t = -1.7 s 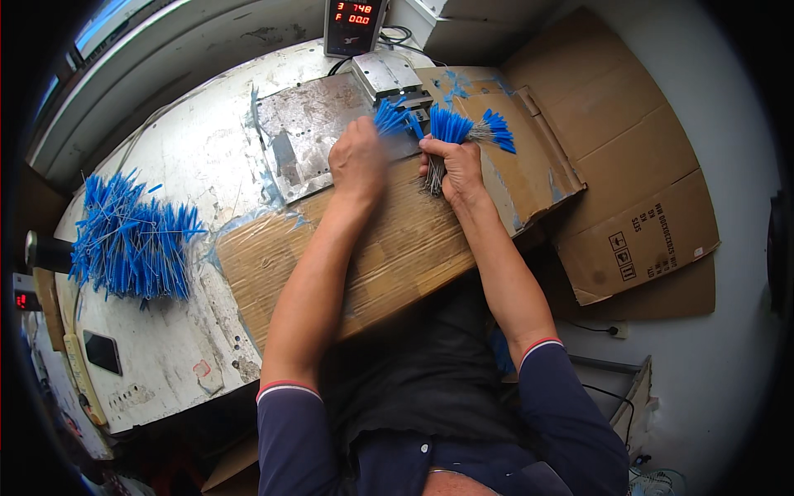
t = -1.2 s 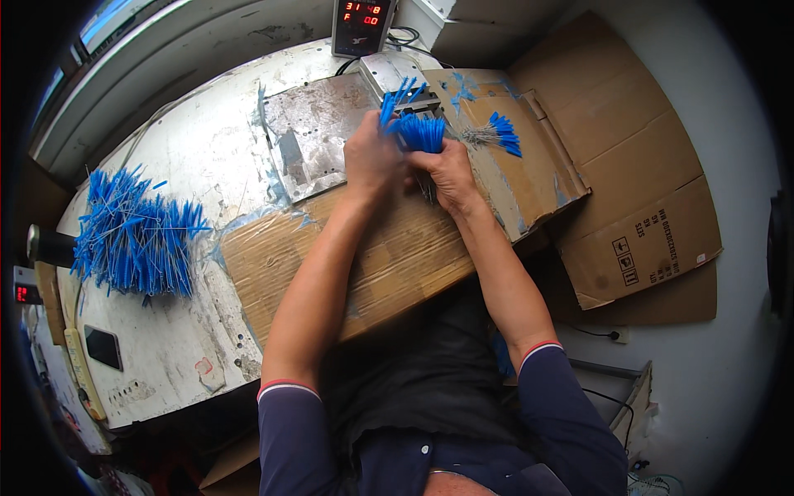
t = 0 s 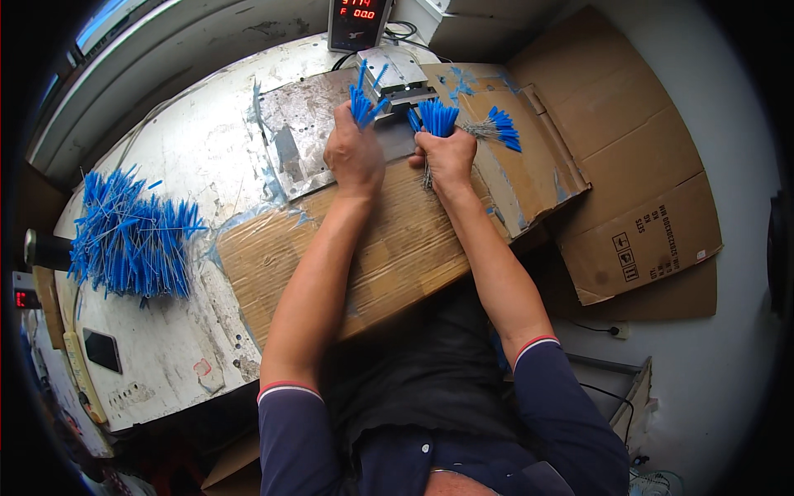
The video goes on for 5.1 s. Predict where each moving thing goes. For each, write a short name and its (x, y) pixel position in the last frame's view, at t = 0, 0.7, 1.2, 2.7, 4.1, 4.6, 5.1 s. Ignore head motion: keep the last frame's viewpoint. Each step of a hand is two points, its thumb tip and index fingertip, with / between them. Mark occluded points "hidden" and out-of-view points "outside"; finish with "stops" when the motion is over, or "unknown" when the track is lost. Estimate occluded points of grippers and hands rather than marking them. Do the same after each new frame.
small bundle of blue-tipped wires: (362, 104) (390, 116) (390, 119) (391, 118) (371, 107) (387, 114) (388, 117)
left hand: (363, 122)/(357, 110) (375, 130)/(374, 122) (370, 132)/(369, 130) (373, 131)/(372, 121) (361, 121)/(356, 111) (373, 128)/(369, 120) (369, 132)/(369, 124)

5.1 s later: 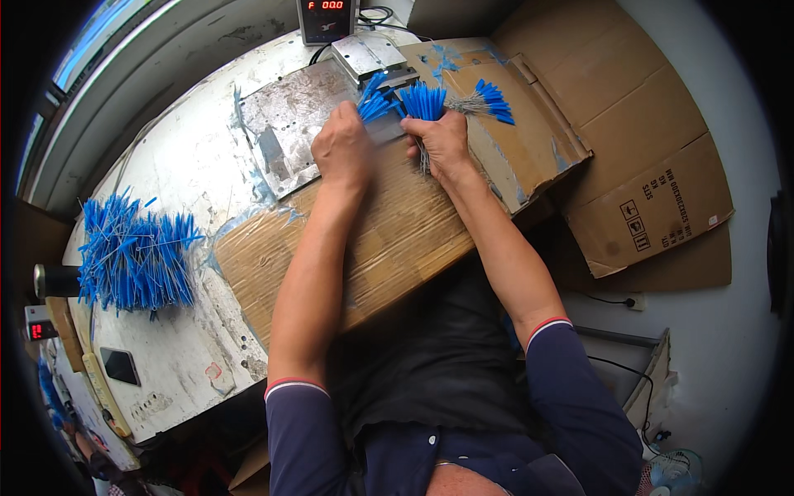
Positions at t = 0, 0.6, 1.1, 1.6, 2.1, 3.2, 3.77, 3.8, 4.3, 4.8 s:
small bundle of blue-tipped wires: (371, 103) (353, 95) (366, 100) (371, 104) (351, 95) (358, 97) (357, 97) (359, 97) (368, 101) (353, 94)
left hand: (354, 120)/(352, 112) (342, 111)/(340, 101) (352, 116)/(350, 108) (354, 121)/(350, 112) (339, 113)/(334, 102) (348, 118)/(345, 113) (345, 114)/(340, 105) (348, 115)/(341, 107) (352, 120)/(350, 112) (341, 117)/(339, 109)

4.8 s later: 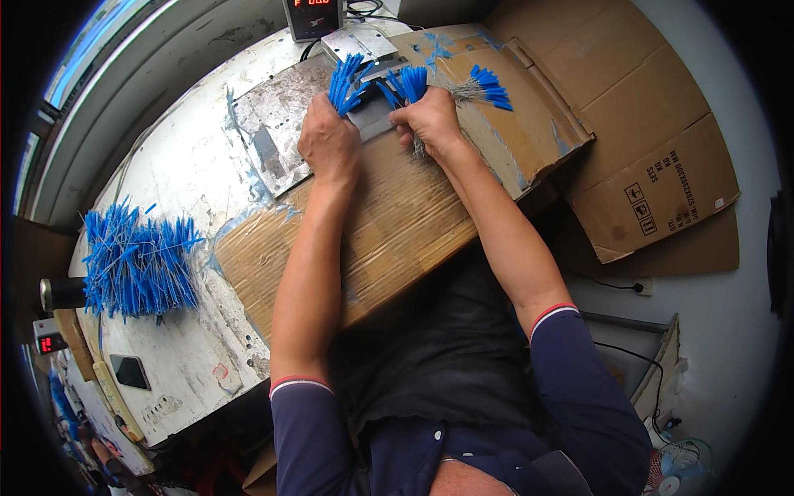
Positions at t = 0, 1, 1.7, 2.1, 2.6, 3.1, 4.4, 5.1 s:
small bundle of blue-tipped wires: (344, 88) (365, 97) (342, 88) (345, 87) (356, 90) (370, 99) (312, 86) (362, 95)
thick bundle of blue-tipped wires: (412, 103) (424, 109) (416, 102) (414, 97) (411, 103) (427, 108) (414, 102) (424, 108)
left hand: (334, 112)/(331, 104) (349, 115)/(347, 108) (332, 112)/(329, 105) (337, 106)/(333, 97) (351, 110)/(342, 102) (355, 116)/(350, 107) (318, 99)/(318, 99) (346, 110)/(344, 99)
right hand: (390, 117)/(401, 111) (399, 117)/(403, 115) (393, 112)/(397, 112) (393, 103)/(396, 106) (384, 96)/(388, 97) (402, 99)/(410, 100) (391, 104)/(397, 102) (401, 105)/(406, 103)

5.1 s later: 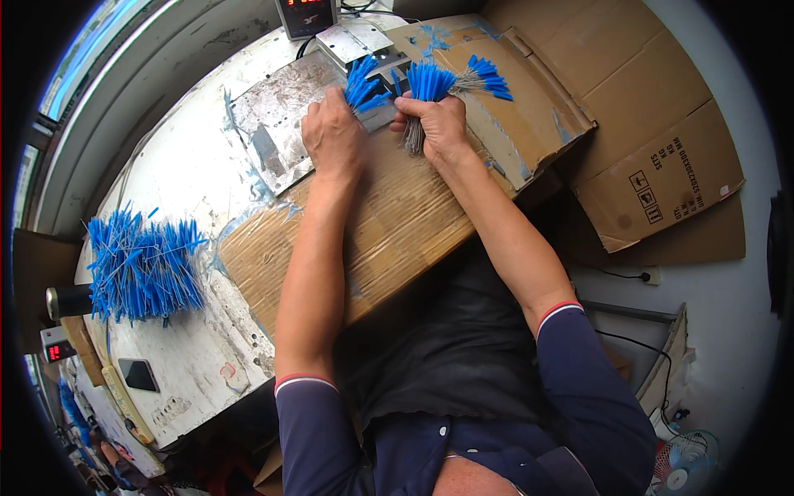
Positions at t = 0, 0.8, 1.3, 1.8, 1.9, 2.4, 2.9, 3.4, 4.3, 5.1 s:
small bundle of blue-tipped wires: (360, 89) (339, 85) (356, 88) (369, 97) (371, 98) (340, 80) (347, 80) (311, 82) (336, 83) (357, 92)
thick bundle of blue-tipped wires: (423, 100) (412, 94) (421, 93) (423, 99) (423, 99) (408, 109) (410, 110) (417, 99) (416, 96) (424, 101)
left hand: (345, 106)/(342, 94) (331, 105)/(326, 101) (345, 108)/(340, 101) (352, 109)/(349, 102) (353, 108)/(350, 103) (342, 90)/(342, 91) (357, 88)/(354, 88) (327, 88)/(330, 94) (335, 103)/(329, 101) (344, 111)/(340, 109)
right hand: (400, 98)/(405, 96) (394, 103)/(399, 106) (400, 93)/(401, 95) (399, 98)/(402, 95) (400, 99)/(404, 95) (387, 115)/(389, 107) (386, 116)/(390, 114) (397, 105)/(401, 104) (393, 92)/(400, 99) (398, 105)/(404, 100)

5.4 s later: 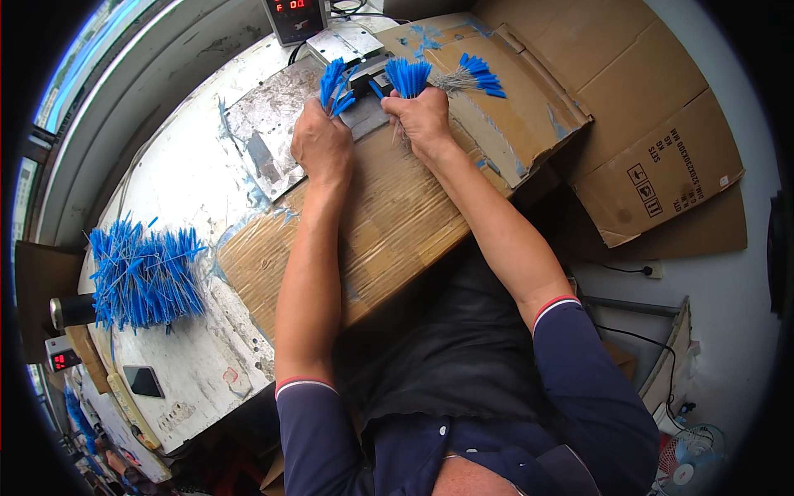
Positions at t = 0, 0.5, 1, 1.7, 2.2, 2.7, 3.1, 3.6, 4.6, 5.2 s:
small bundle of blue-tipped wires: (333, 92) (346, 91) (353, 95) (328, 90) (346, 90) (356, 97) (328, 89) (336, 91) (330, 91) (337, 91)

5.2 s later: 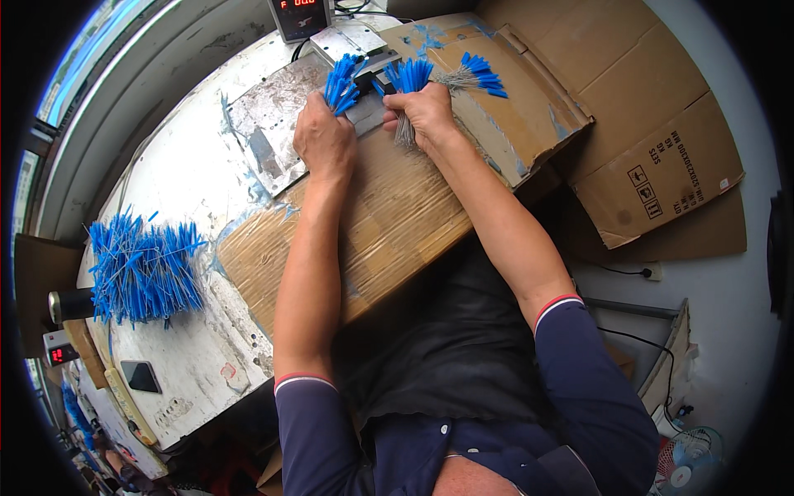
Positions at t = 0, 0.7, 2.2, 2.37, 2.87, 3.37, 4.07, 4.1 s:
small bundle of blue-tipped wires: (340, 88) (352, 89) (335, 86) (332, 88) (347, 89) (356, 94) (345, 86) (348, 87)

